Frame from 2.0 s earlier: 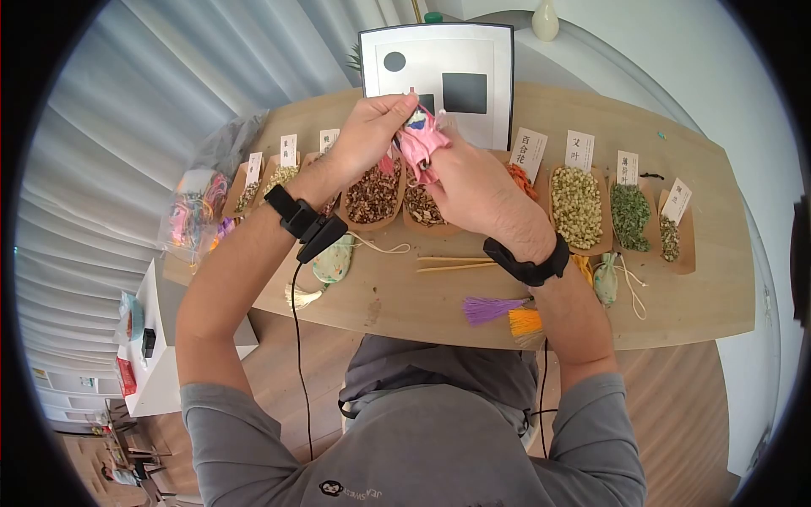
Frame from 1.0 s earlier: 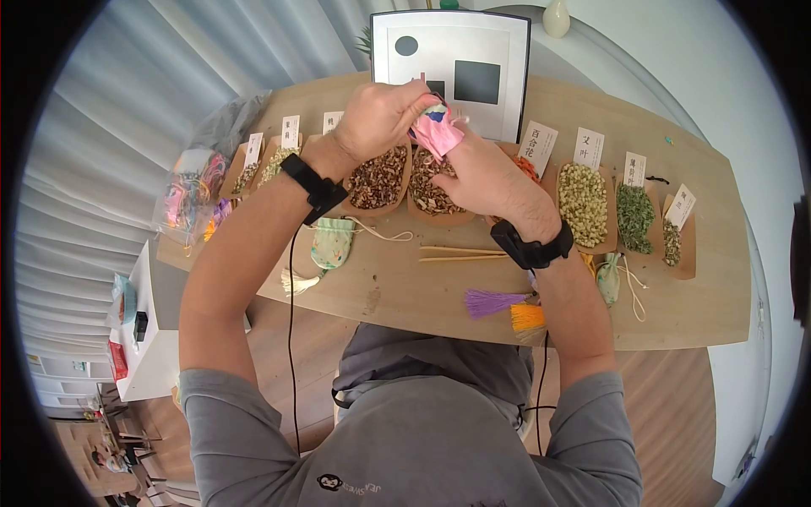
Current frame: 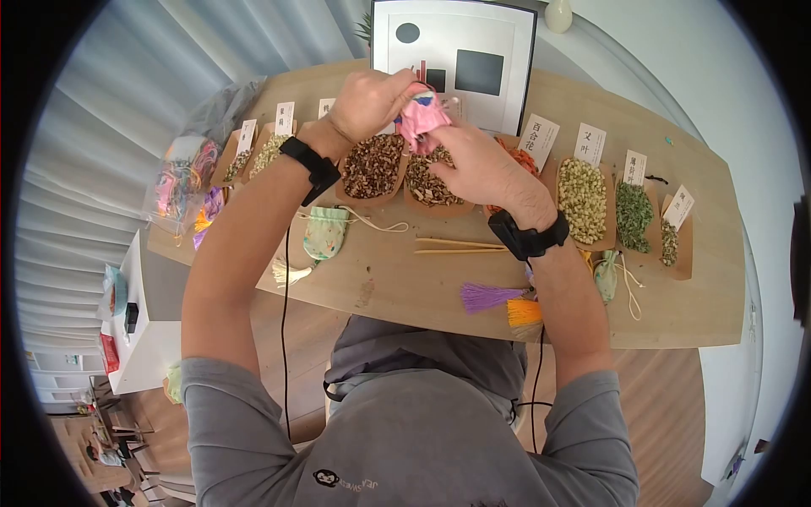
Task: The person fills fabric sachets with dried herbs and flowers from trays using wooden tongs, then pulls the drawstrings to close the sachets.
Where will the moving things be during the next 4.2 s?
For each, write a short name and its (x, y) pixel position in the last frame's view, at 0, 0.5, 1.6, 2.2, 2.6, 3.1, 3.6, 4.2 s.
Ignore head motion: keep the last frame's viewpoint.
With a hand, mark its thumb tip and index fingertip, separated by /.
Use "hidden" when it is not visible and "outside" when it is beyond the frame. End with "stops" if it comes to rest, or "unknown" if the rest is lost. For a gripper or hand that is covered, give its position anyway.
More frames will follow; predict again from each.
pink and blue patterned sachet: (421, 114) (414, 114) (403, 106) (425, 123) (427, 148) (403, 170) (405, 216) (346, 241)
left hand: (428, 90)/(405, 89) (413, 93)/(403, 87) (392, 83)/(384, 85) (404, 111)/(410, 119) (418, 153)/(422, 128) (399, 187)/(403, 186) (398, 238)/(400, 241) (313, 301)/(313, 300)
right hand: (438, 162)/(426, 138) (435, 145)/(433, 133) (452, 144)/(443, 126) (436, 129)/(440, 113) (443, 143)/(446, 139) (428, 162)/(431, 167) (401, 200)/(395, 187) (334, 227)/(332, 212)

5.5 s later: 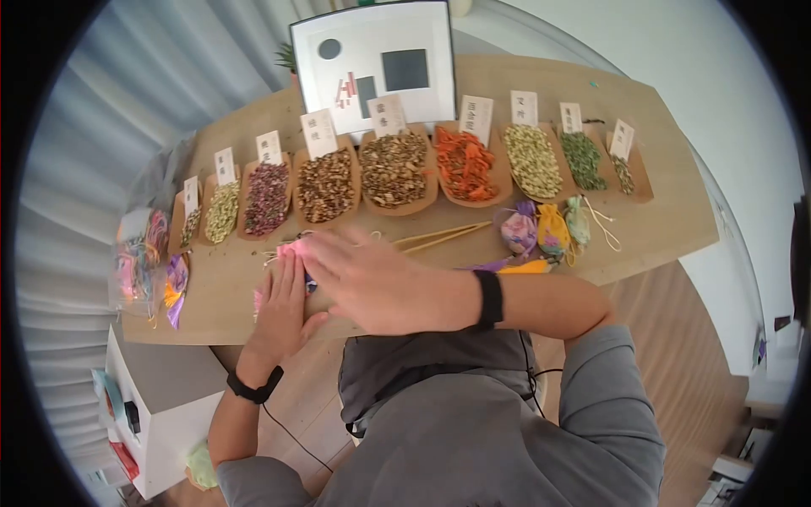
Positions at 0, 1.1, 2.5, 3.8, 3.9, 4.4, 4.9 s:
purple and pale pink floral sachet: (520, 229) (518, 244) (422, 291) (442, 306) (442, 308) (419, 309) (392, 305)
left hand: (328, 318)/(299, 258) (495, 264)/(493, 252) (394, 301)/(399, 290) (406, 319)/(407, 309) (405, 323)/(410, 312) (377, 319)/(378, 308) (412, 337)/(390, 254)
right hand: (335, 305)/(311, 261) (531, 273)/(527, 254) (453, 292)/(441, 284) (465, 310)/(463, 302) (463, 312)/(463, 304) (454, 330)/(445, 315) (426, 314)/(421, 299)

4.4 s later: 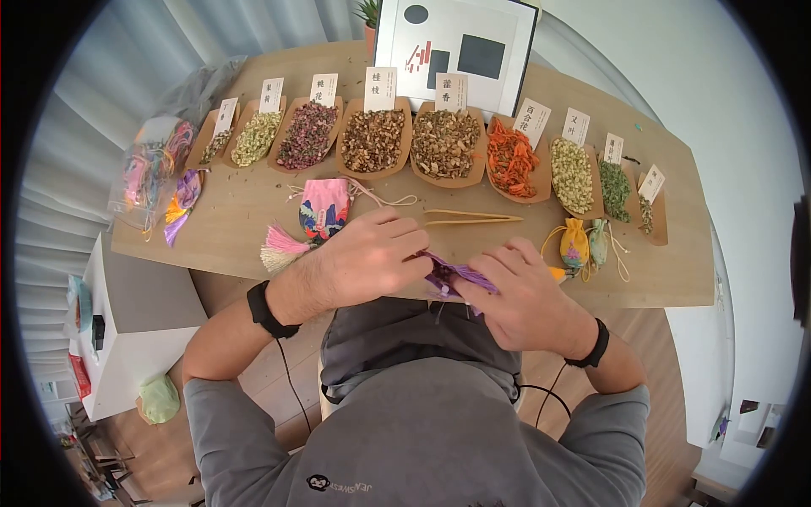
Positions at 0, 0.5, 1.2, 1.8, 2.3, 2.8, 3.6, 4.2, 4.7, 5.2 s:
purple and pale pink floral sachet: (454, 275) (431, 264) (324, 211) (288, 120) (295, 124) (291, 124) (285, 124) (298, 128) (368, 145) (377, 129)
left hand: (403, 276)/(410, 265) (438, 302)/(439, 214) (351, 258)/(352, 206) (274, 126)/(290, 100) (284, 124)/(295, 105) (282, 113)/(287, 102) (267, 119)/(283, 94) (290, 160)/(294, 110) (352, 163)/(372, 96) (341, 110)/(374, 136)
right hand: (478, 306)/(475, 288) (458, 282)/(459, 266) (360, 221)/(327, 182) (449, 110)/(453, 102) (456, 114)/(458, 112) (440, 120)/(447, 116) (439, 121)/(446, 118) (412, 135)/(397, 110) (393, 169)/(388, 157) (400, 147)/(394, 134)

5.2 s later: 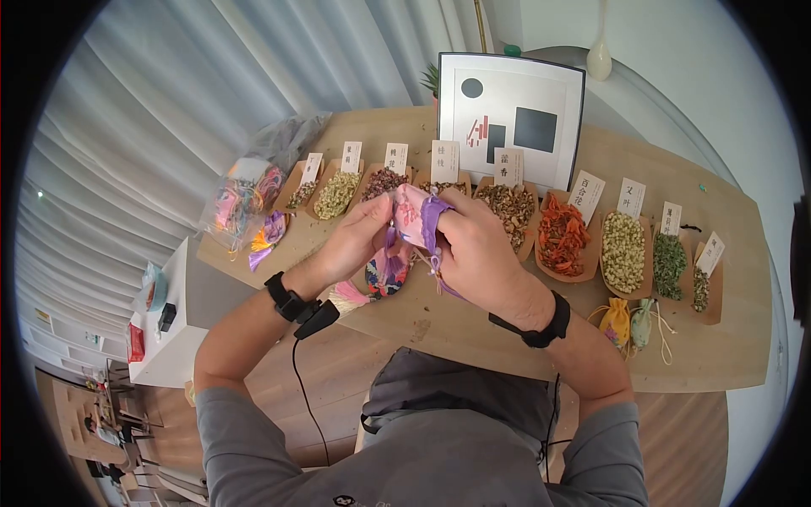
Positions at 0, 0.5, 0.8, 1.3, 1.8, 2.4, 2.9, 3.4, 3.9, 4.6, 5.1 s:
purple and pale pink floral sachet: (417, 217) (418, 225) (414, 223) (405, 219) (339, 181) (356, 172) (361, 171) (352, 153) (345, 156) (376, 267) (376, 262)
left hand: (388, 198)/(417, 220) (400, 192)/(425, 214) (396, 189)/(420, 210) (385, 185)/(392, 208) (319, 161)/(318, 166) (343, 156)/(341, 160) (348, 156)/(345, 157) (331, 141)/(332, 144) (316, 147)/(319, 151) (356, 309)/(358, 297) (370, 306)/(375, 279)
right hand: (436, 234)/(430, 223) (440, 247)/(433, 235) (433, 258)/(425, 246) (423, 248)/(414, 239) (349, 196)/(344, 199) (360, 190)/(351, 181) (358, 182)/(356, 180) (371, 168)/(369, 170) (374, 158)/(386, 154) (384, 266)/(397, 254) (388, 263)/(395, 242)

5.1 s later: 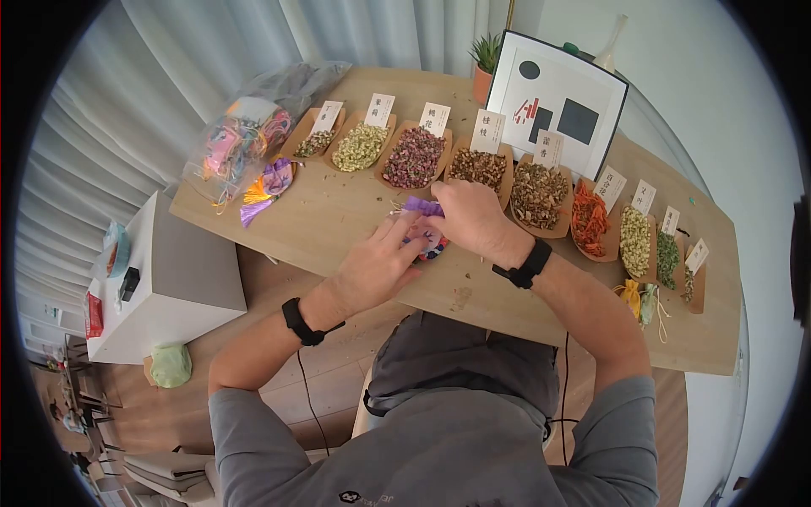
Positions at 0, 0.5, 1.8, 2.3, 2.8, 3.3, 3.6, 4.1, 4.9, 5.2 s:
yellow sachet: (630, 297) (630, 297) (633, 303) (548, 263) (501, 257) (515, 259) (520, 261) (506, 280) (501, 293) (504, 289)
left hand: (415, 271)/(426, 241) (431, 281)/(442, 228) (595, 303)/(587, 295) (530, 267)/(527, 260) (489, 261)/(500, 243) (505, 263)/(478, 237) (491, 274)/(472, 252) (485, 287)/(500, 275) (478, 302)/(472, 292) (483, 299)/(476, 286)
right hand: (433, 224)/(441, 203) (550, 195)/(553, 125) (630, 324)/(637, 316) (572, 296)/(578, 264) (528, 257)/(511, 224) (548, 260)/(542, 204) (555, 265)/(558, 217) (533, 284)/(535, 275) (531, 305)/(537, 295) (527, 306)/(527, 297)

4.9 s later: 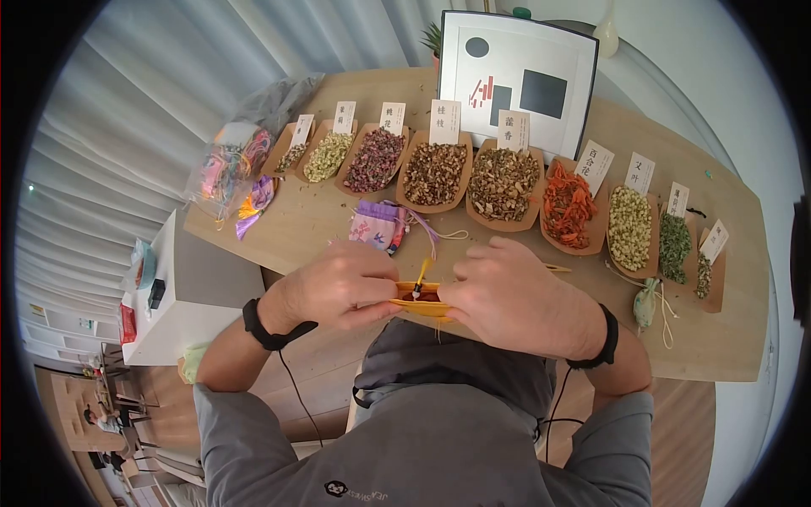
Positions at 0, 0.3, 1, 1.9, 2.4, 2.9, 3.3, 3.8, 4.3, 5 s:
yellow sachet: (421, 299) (426, 295) (440, 261) (433, 261) (503, 215) (567, 186) (575, 187) (569, 194) (572, 173) (548, 148)
left hand: (396, 309)/(388, 299) (405, 305)/(395, 292) (410, 274)/(422, 264) (468, 307)/(461, 211) (512, 253)/(509, 193) (549, 168)/(579, 162) (553, 172)/(582, 158) (544, 178)/(575, 162) (550, 186)/(585, 152) (552, 168)/(569, 119)
right hand: (459, 312)/(466, 302) (454, 313)/(455, 304) (461, 312)/(460, 305) (462, 283)/(460, 274) (608, 190)/(599, 170) (649, 162)/(653, 148) (647, 164)/(652, 153) (637, 164)/(643, 153) (641, 158)/(641, 149) (561, 187)/(559, 173)

